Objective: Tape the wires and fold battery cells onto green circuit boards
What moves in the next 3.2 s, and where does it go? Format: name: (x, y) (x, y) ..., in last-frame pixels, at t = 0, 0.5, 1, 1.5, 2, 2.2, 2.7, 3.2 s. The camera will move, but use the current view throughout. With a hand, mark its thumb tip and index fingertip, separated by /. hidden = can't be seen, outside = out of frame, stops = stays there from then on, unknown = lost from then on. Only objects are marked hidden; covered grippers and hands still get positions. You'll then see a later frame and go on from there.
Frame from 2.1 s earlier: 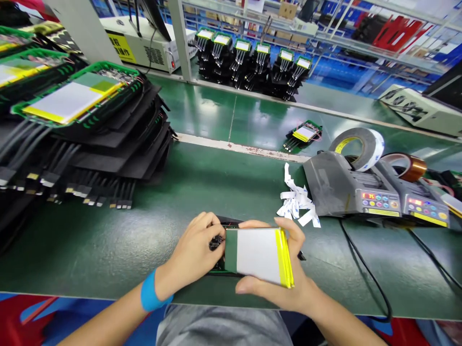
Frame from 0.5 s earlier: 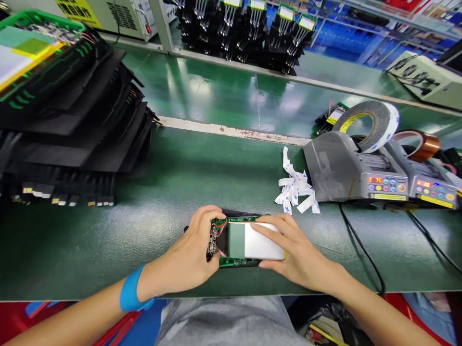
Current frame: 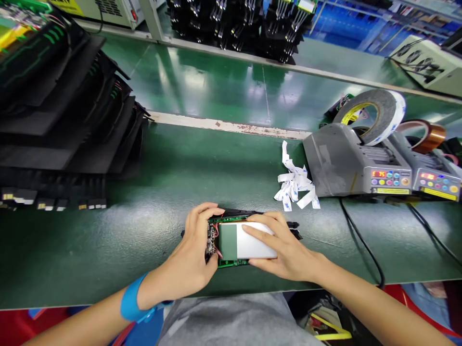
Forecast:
left hand: (211, 252)/(222, 214) (217, 250)/(224, 213) (214, 246)/(224, 216) (211, 222)/(212, 203) (213, 230)/(224, 214) (213, 228)/(222, 210) (221, 226)/(222, 204) (225, 230)/(218, 202)
right hand: (252, 259)/(243, 229) (251, 262)/(243, 237) (254, 262)/(246, 239) (253, 262)/(245, 239) (252, 263)/(244, 240) (250, 263)/(241, 241) (246, 259)/(233, 237) (243, 272)/(234, 223)

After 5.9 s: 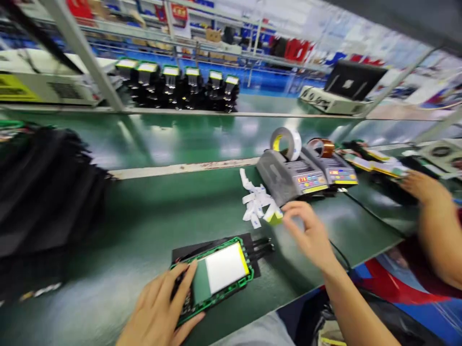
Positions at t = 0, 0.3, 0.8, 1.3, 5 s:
piece of yellow tape: (275, 217) (200, 271) (197, 269) (203, 268) hidden
right hand: (286, 217)/(287, 220) (204, 276)/(208, 268) (201, 268)/(200, 262) (196, 276)/(201, 263) (227, 274)/(205, 250)

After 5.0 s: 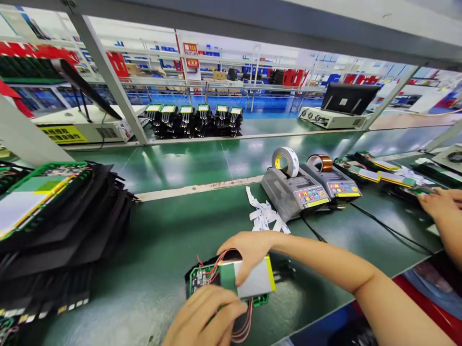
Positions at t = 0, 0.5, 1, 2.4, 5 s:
silver battery pack with yellow edges: (248, 278) (251, 276) (156, 313) (162, 304) (162, 304)
green circuit board housing with black cables: (225, 286) (236, 288) (226, 286) (230, 281) hidden
left hand: (234, 311)/(253, 304) (250, 298)/(249, 245) (139, 333)/(145, 282) (208, 306)/(224, 318) unknown
right hand: (238, 288)/(217, 264) (268, 251)/(263, 249) (257, 281)/(259, 286) (268, 300)/(262, 293) (321, 201)/(332, 184)

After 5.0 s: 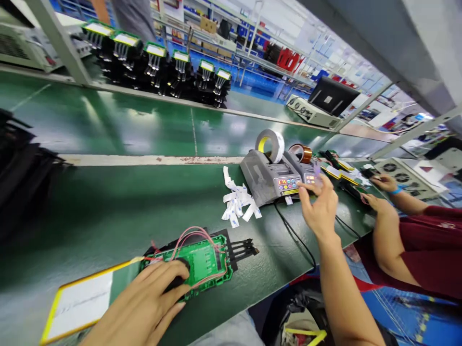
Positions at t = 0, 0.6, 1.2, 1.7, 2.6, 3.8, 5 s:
white strip of double-sided tape: (317, 174) (204, 279) (204, 277) stops
right hand: (299, 191)/(313, 176) (200, 287)/(200, 272) (198, 285)/(204, 263) (195, 257)/(193, 227) (191, 261)/(200, 260) (194, 255)/(197, 255) (195, 255)/(199, 255)

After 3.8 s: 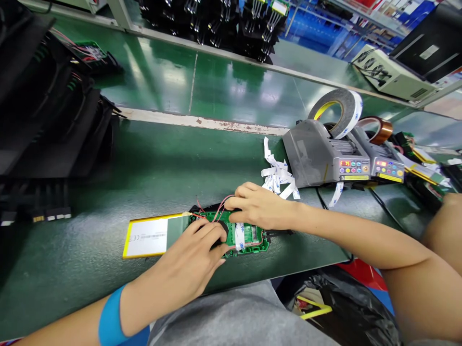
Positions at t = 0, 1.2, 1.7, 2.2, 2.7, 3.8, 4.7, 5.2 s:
white strip of double-sided tape: (240, 236) (240, 236) (240, 239) (258, 281) hidden hidden hidden hidden
left hand: (223, 256)/(229, 255) (222, 258)/(230, 256) (222, 256)/(229, 256) (223, 256)/(227, 256) (236, 207)/(233, 200) (213, 221)/(236, 215) (219, 225)/(232, 218) (212, 231)/(231, 221)
right hand: (234, 219)/(235, 219) (236, 220)/(238, 220) (248, 226)/(245, 224) (281, 247)/(281, 258) (256, 222)/(251, 206) (259, 212)/(252, 208) (246, 233)/(240, 215) (245, 225)/(237, 215)

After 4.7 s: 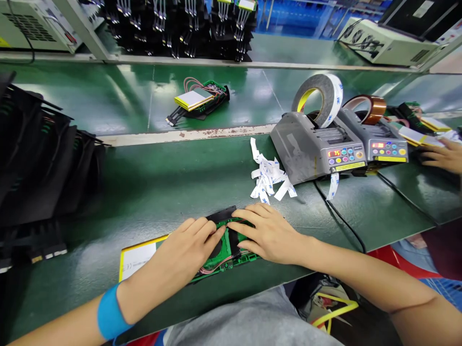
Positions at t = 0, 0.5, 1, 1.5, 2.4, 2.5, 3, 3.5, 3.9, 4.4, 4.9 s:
silver battery pack with yellow edges: (146, 259) (146, 259) (142, 267) (106, 294) (220, 279) (230, 275) (242, 259) (243, 259) (243, 254) (237, 249) (235, 248)
green circuit board housing with black cables: (222, 248) (222, 246) (219, 250) (210, 261) (198, 267) (201, 268) (209, 260) (215, 254) (213, 255) (219, 252) (222, 252)
left hand: (209, 240)/(223, 230) (202, 249)/(223, 234) (162, 286)/(155, 235) (97, 316)/(92, 249) (198, 238)/(202, 240) (197, 239)/(202, 242) (190, 263)/(205, 256) (192, 268)/(198, 263) (196, 270)/(205, 239) (196, 269)/(200, 250) (195, 268)/(198, 251)
right hand: (238, 245)/(230, 227) (236, 237)/(228, 227) (231, 250)/(229, 230) (207, 279)/(192, 233) (219, 300)/(235, 240) (230, 294)/(245, 237) (244, 281)/(258, 229) (249, 284)/(260, 237) (250, 283)/(260, 237) (246, 278)/(241, 222) (241, 267)/(229, 239)

